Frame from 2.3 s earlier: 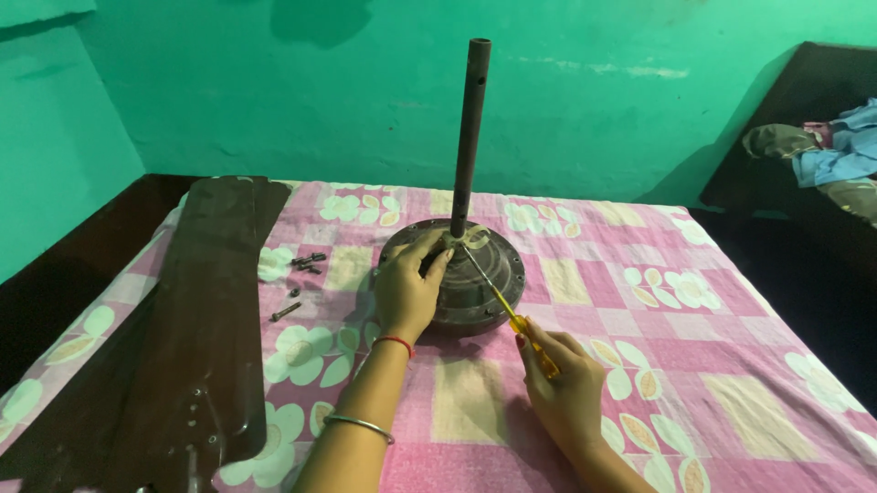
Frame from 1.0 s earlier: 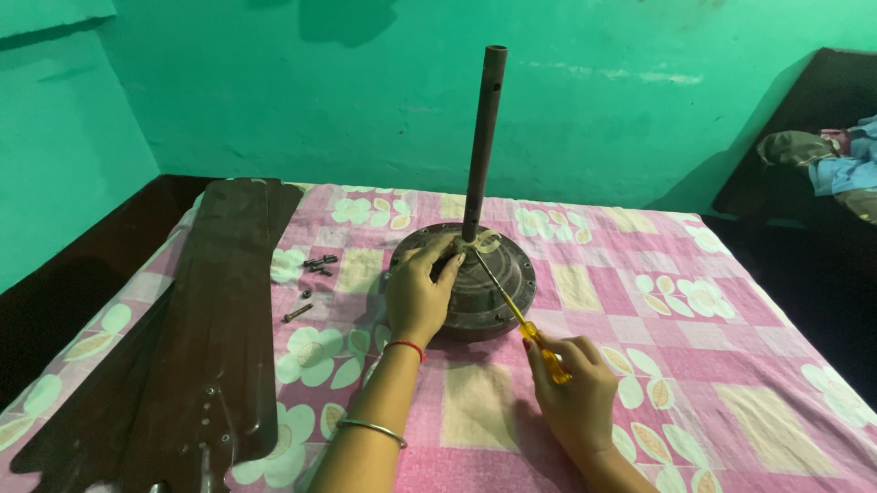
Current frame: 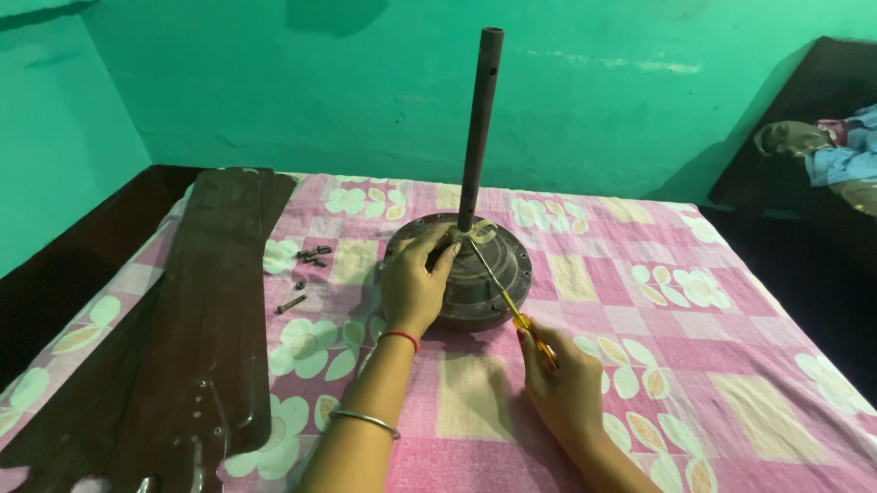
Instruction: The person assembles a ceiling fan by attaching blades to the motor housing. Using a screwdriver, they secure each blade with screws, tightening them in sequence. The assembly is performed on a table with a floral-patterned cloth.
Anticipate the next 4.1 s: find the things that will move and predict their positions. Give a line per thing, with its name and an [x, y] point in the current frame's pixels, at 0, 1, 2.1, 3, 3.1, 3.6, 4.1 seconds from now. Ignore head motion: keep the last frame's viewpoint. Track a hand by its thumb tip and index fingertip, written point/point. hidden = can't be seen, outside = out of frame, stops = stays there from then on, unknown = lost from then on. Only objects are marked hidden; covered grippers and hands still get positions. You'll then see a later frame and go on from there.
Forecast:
yellow-handled screwdriver: [517, 314] [510, 317] [517, 318] [501, 371] [495, 383] stops
left hand: [454, 248]/[451, 227] [456, 235]/[460, 220] [456, 233]/[460, 223] [420, 283]/[408, 250] [402, 281]/[390, 259] [407, 272]/[385, 260] [287, 282]/[278, 279]
right hand: [524, 338]/[530, 326] [519, 344]/[522, 312] [519, 339]/[524, 317] [526, 363]/[529, 341] [545, 339]/[538, 341] [520, 267]/[527, 258] [310, 271]/[299, 267]

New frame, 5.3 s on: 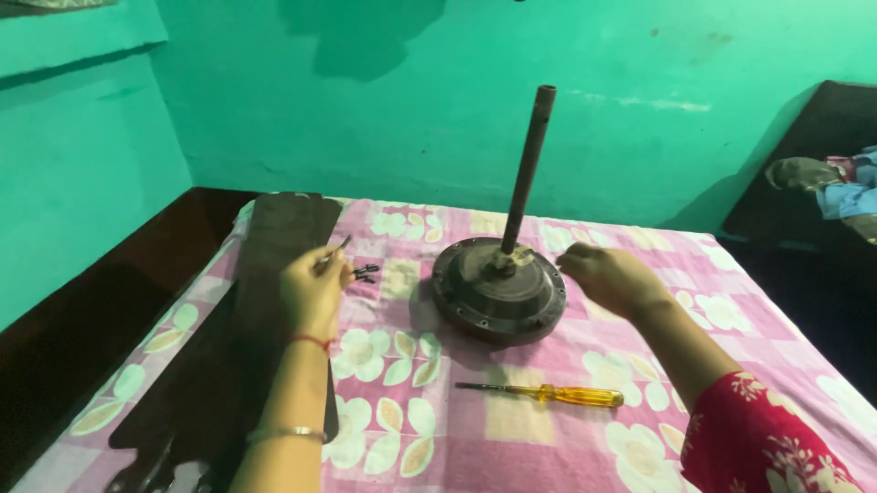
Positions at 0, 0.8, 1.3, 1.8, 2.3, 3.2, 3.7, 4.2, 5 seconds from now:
fan motor housing with downrod: [499, 286] [499, 286] [508, 279] [489, 272] [491, 282] stops
long metal bolt: [336, 251] [483, 222] [477, 229] [471, 238] [478, 225] hidden hidden hidden [497, 228]
left hand: [343, 253]/[344, 249] [483, 218]/[481, 214] [495, 248]/[500, 241] [465, 242]/[459, 232] [468, 227]/[463, 224] [486, 230]/[482, 220] [491, 230]/[485, 220] [500, 238]/[491, 222] [498, 238]/[490, 221]
right hand: [573, 272]/[559, 265] [535, 212]/[531, 208] [535, 163]/[524, 154] [500, 152]/[499, 146] [507, 230]/[504, 231] [514, 229]/[510, 230] [512, 229]/[508, 223] [515, 224]/[511, 223] [515, 232]/[510, 220]

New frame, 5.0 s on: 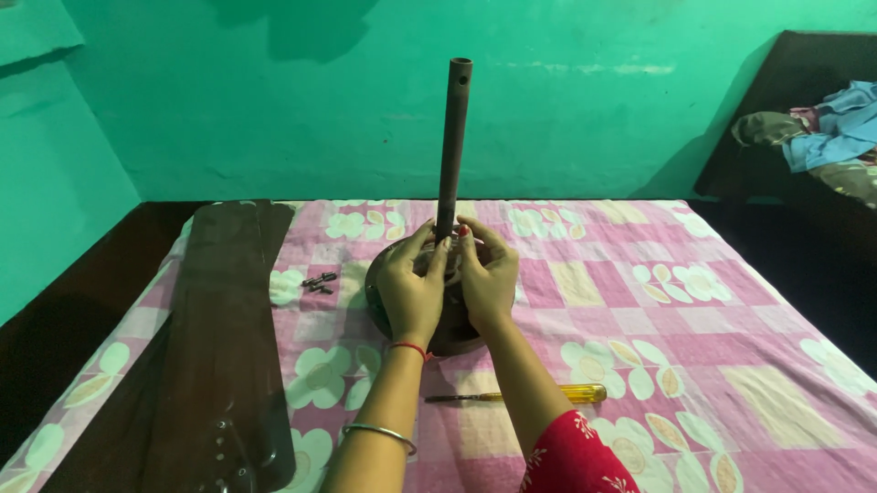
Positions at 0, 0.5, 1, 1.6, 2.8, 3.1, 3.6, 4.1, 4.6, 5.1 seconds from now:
left hand: [443, 242]/[433, 224] [360, 228]/[351, 226] [428, 218]/[439, 226] [432, 232]/[424, 220] [430, 246]/[431, 227] [430, 249]/[430, 226] [429, 250]/[431, 228] [428, 251]/[431, 229] [429, 256]/[431, 228] [434, 248]/[430, 230]
right hand: [462, 233]/[458, 219] [460, 231]/[457, 216] [459, 234]/[457, 215] [462, 228]/[457, 222] [460, 224]/[461, 215] [460, 224]/[452, 229] [455, 228]/[454, 221] [477, 254]/[470, 217] [462, 240]/[447, 217] [459, 223]/[460, 231]

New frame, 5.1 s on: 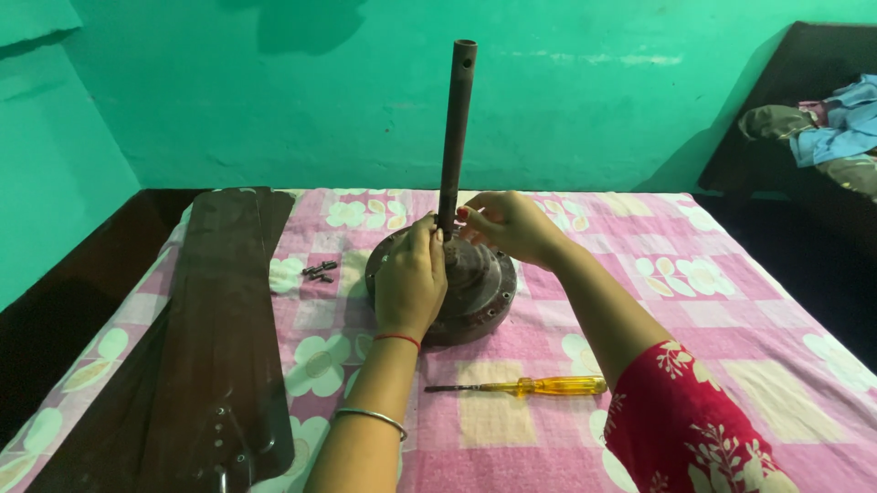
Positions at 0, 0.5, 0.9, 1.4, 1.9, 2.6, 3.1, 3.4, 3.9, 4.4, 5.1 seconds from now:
left hand: [436, 237]/[433, 219] [436, 235]/[433, 218] [436, 233]/[431, 213] [436, 234]/[431, 213] [434, 236]/[431, 212] [435, 236]/[434, 210] [437, 240]/[435, 210] [437, 239]/[437, 211] [433, 236]/[428, 199] [434, 238]/[433, 211] [432, 242]/[434, 209]

